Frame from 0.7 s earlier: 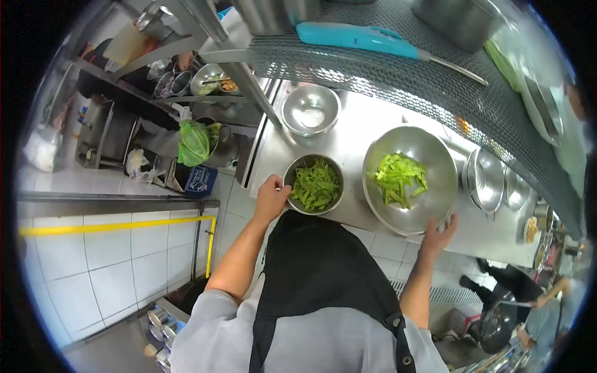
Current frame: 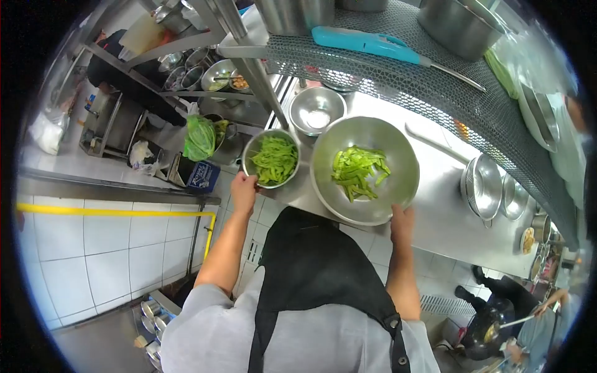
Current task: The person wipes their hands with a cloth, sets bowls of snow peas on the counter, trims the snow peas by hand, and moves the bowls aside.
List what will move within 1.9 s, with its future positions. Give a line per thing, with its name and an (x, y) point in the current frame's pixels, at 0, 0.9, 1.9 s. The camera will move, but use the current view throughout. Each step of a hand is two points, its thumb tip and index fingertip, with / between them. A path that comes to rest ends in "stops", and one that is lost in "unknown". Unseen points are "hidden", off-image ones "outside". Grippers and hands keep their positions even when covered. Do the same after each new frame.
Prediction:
small steel bowl of snow peas: (271, 159) (251, 172) (235, 180)
large steel bowl of snow peas: (365, 171) (293, 170) (242, 171)
left hand: (253, 174)/(253, 177) (233, 168)/(230, 162) (220, 186)/(220, 184)
right hand: (392, 203)/(394, 198) (318, 200)/(321, 193) (239, 179)/(242, 170)

